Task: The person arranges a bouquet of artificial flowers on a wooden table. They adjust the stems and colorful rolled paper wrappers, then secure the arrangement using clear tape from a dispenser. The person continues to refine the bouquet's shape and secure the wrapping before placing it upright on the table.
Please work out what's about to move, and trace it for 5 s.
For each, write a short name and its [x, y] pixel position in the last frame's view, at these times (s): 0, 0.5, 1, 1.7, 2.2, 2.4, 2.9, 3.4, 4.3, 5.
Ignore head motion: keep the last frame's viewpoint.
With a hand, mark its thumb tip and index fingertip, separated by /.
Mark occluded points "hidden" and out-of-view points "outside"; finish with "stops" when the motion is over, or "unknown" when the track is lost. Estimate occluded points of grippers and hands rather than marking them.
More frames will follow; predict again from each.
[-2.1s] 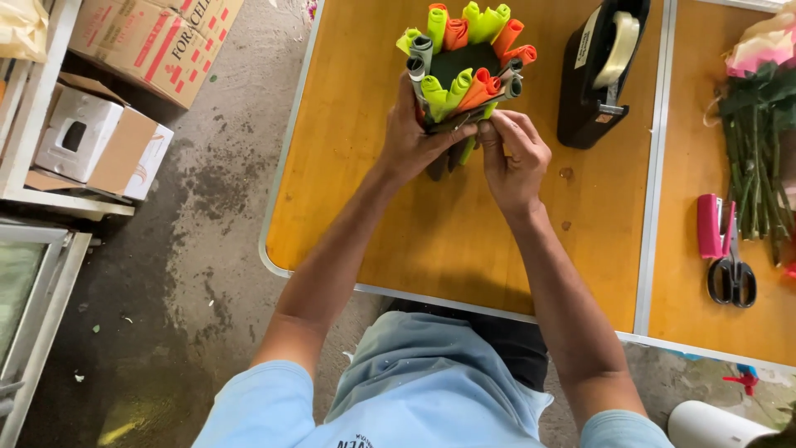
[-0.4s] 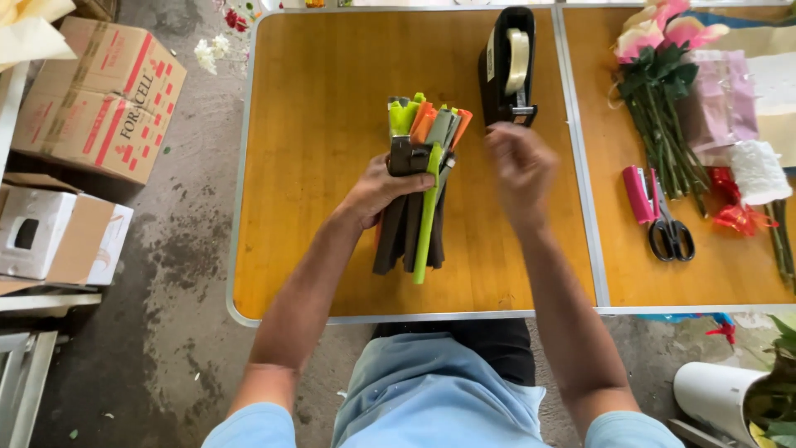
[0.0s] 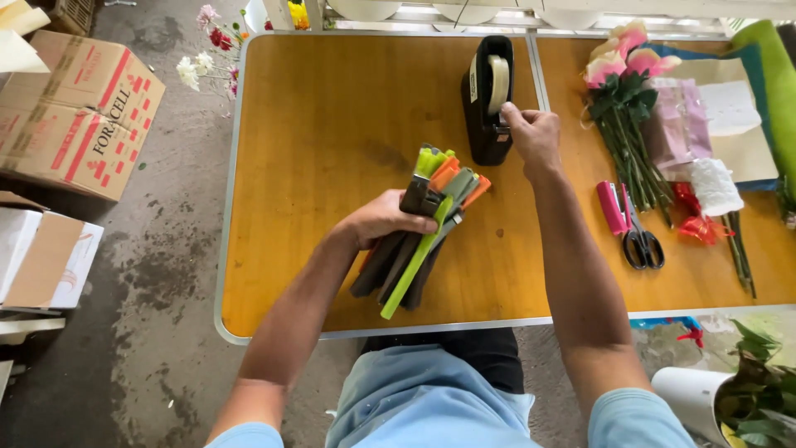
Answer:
bundle of colorful rolled paper wrappers: [415, 227] [451, 237] [505, 217] [534, 177] [540, 179] [542, 177] [551, 169] [547, 172] [536, 190] [537, 269]
strip of clear tape: hidden [513, 107] [543, 131] [558, 212] [557, 211] [555, 206] [553, 204] [552, 203] [527, 151] [522, 191]
left hand: [442, 230]/[432, 214] [469, 242]/[469, 237] [540, 226]/[521, 218] [560, 196]/[539, 190] [559, 194]/[544, 188] [561, 190]/[552, 184] [574, 174]/[566, 174] [560, 176]/[558, 173] [560, 190]/[557, 197] [553, 269]/[552, 292]
right hand: [499, 106]/[498, 122] [516, 106]/[512, 126] [556, 169]/[550, 180] [577, 225]/[565, 232] [571, 221]/[562, 230] [567, 216]/[557, 224] [547, 208]/[563, 199] [599, 198]/[594, 201] [522, 133]/[539, 94] [519, 141]/[508, 139]

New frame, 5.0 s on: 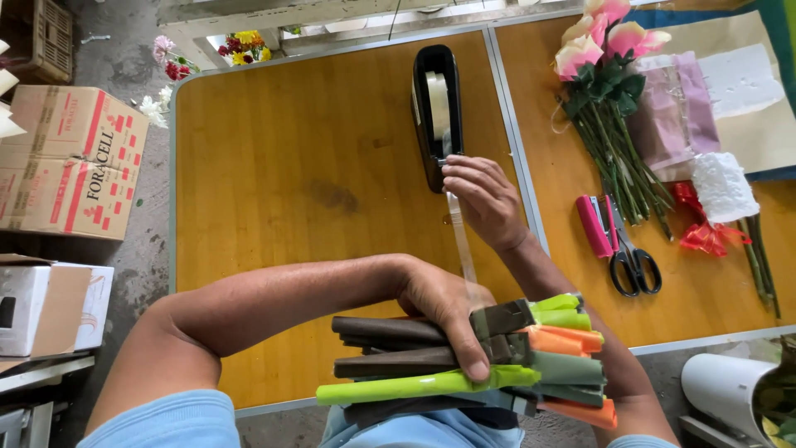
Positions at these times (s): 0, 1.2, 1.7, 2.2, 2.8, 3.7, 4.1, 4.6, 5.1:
bundle of colorful rolled paper wrappers: [470, 358] [436, 381] [426, 429] outside [339, 305] [376, 285] [378, 286] [377, 256] [324, 158]
strip of clear tape: [463, 246] [455, 260] [439, 285] [426, 282] [400, 298] [419, 299] [404, 295] hidden hidden
left hand: [477, 374]/[497, 376] [456, 422]/[456, 378] outside/[436, 349] outside/[484, 305] [346, 334]/[379, 229] [403, 315]/[395, 242] [399, 300]/[392, 236] [402, 284]/[369, 208] [342, 202]/[272, 150]
right hand: [453, 189]/[442, 186] [455, 208]/[448, 207] [445, 236]/[441, 237] [419, 249]/[414, 245] [399, 309]/[397, 300] [416, 308]/[422, 331] [420, 290]/[406, 290] [383, 260]/[462, 181] [361, 201]/[358, 172]

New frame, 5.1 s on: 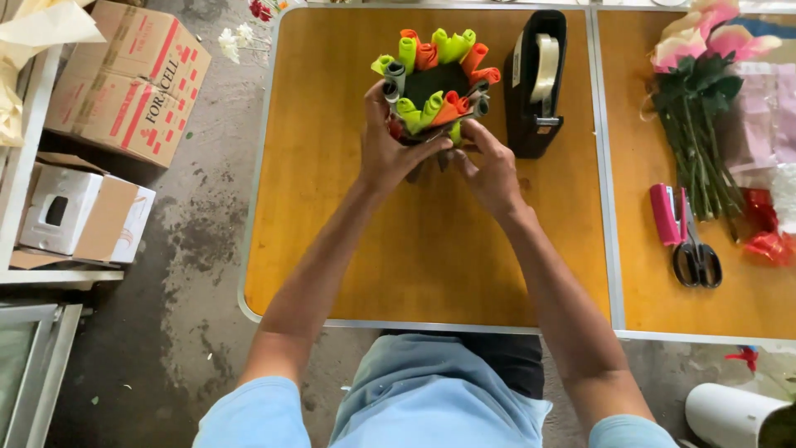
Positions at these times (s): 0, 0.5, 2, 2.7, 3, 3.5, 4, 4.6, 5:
bundle of colorful rolled paper wrappers: [434, 100] [416, 94] [452, 131] [420, 138] [414, 145] [412, 151] [412, 147] [403, 146] [409, 151]
left hand: [448, 141]/[393, 81] [384, 108]/[392, 68] [438, 168]/[424, 86] [415, 143]/[414, 125] [431, 124]/[420, 113] [429, 146]/[407, 114] [433, 149]/[407, 118] [424, 139]/[400, 116] [423, 140]/[418, 121]
right hand: [451, 152]/[456, 123] [446, 157]/[455, 114] [468, 159]/[464, 132] [461, 161]/[455, 142] [440, 173]/[452, 145] [443, 173]/[442, 157] [433, 178]/[435, 164] [424, 166]/[429, 179] [430, 177]/[442, 193]

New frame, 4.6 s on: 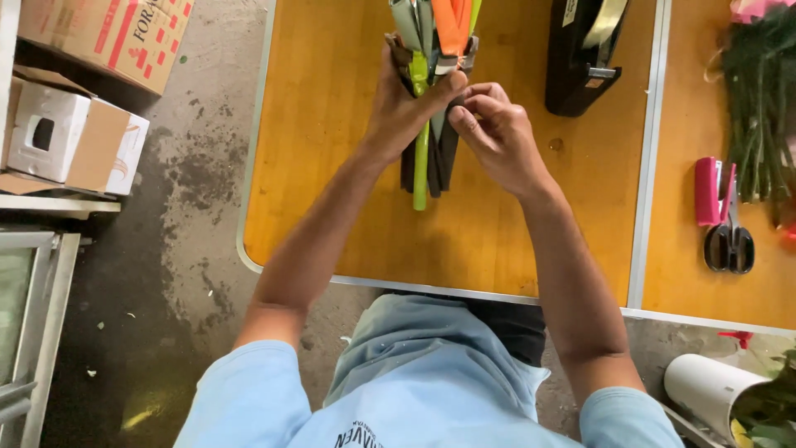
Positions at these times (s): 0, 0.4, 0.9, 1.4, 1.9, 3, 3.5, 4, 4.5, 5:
left hand: [462, 77]/[433, 45] [461, 78]/[453, 54] [462, 87]/[456, 54] [399, 74]/[458, 38] [410, 78]/[468, 68] [401, 86]/[459, 52] [411, 77]/[457, 58] [419, 79]/[435, 64] stops
right hand: [454, 112]/[457, 128] [461, 126]/[472, 146] [458, 136]/[474, 154] [445, 126]/[450, 119] [454, 132]/[468, 144] [462, 138]/[468, 120] [468, 125]/[467, 104] [464, 117]/[467, 91] [468, 124]/[471, 94] [472, 131]/[472, 98]

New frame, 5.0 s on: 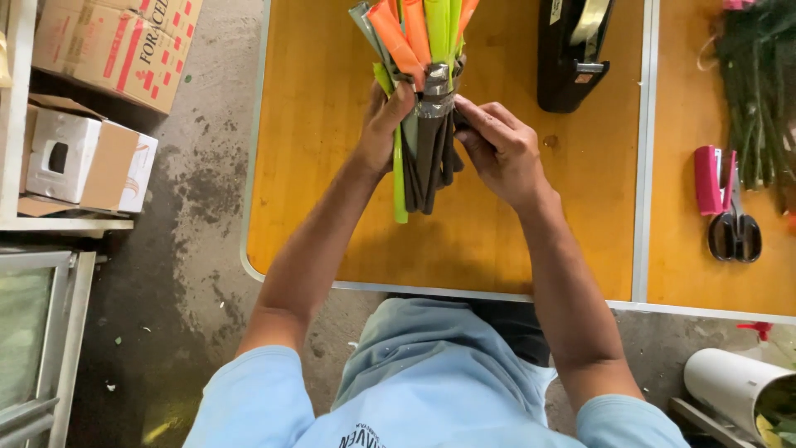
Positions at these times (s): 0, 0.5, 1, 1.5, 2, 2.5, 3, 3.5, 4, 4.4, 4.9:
bundle of colorful rolled paper wrappers: [422, 97] [475, 48] [467, 44] [471, 41] [510, 52] [461, 40] [443, 44] [440, 72] [445, 78] [440, 79] [458, 60]
black tape dispenser: [575, 37] [575, 37] [575, 37] [575, 37] [575, 37] [575, 37] [613, 11] [627, 25] stops
left hand: [405, 86]/[421, 66] [469, 116]/[451, 14] [454, 124]/[427, 10] [450, 113]/[447, 28] [465, 125]/[463, 27] [480, 89]/[460, 29] [457, 91]/[438, 47] [425, 68]/[450, 52] [445, 79]/[455, 53] [440, 81]/[467, 61] [467, 111]/[455, 52]
right hand: [461, 132]/[459, 99] [449, 128]/[476, 56] [436, 134]/[465, 54] [451, 118]/[478, 52] [474, 125]/[494, 60] [538, 73]/[647, 34] [587, 65]/[636, 50] [493, 125]/[493, 119] [490, 136]/[493, 117] [457, 124]/[462, 114] [484, 123]/[498, 93]

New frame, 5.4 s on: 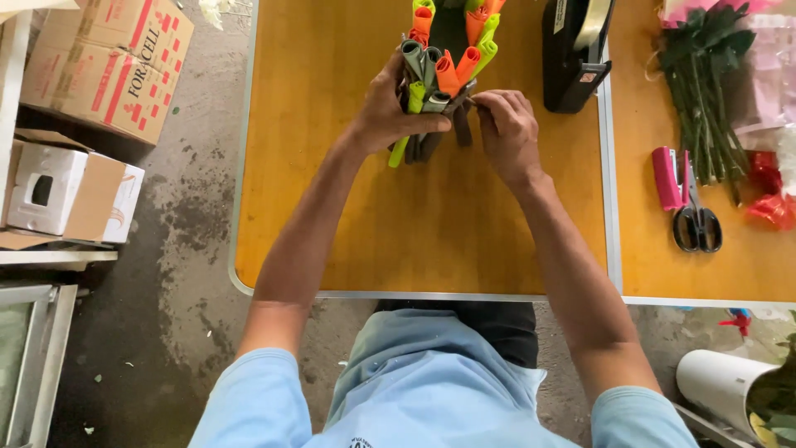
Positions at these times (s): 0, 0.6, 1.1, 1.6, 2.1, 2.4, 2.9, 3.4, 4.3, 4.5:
bundle of colorful rolled paper wrappers: [442, 70] [434, 75] [394, 62] [394, 57] [396, 44] [402, 51] [426, 63] [389, 73] [416, 70] [411, 68]
left hand: [449, 125]/[430, 61] [435, 131]/[409, 45] [394, 42]/[397, 47] [416, 44]/[403, 37] [421, 57]/[404, 51] [436, 64]/[397, 41] [452, 99]/[434, 79] [410, 65]/[375, 52] [438, 130]/[420, 82] [432, 110]/[418, 69]
right hand: [484, 104]/[475, 100] [467, 128]/[470, 99] [489, 129]/[490, 100] [447, 144]/[457, 146] [464, 130]/[465, 141] [451, 131]/[456, 128] [443, 137]/[444, 137] [441, 163]/[430, 154] [464, 142]/[457, 128] [461, 136]/[462, 117]

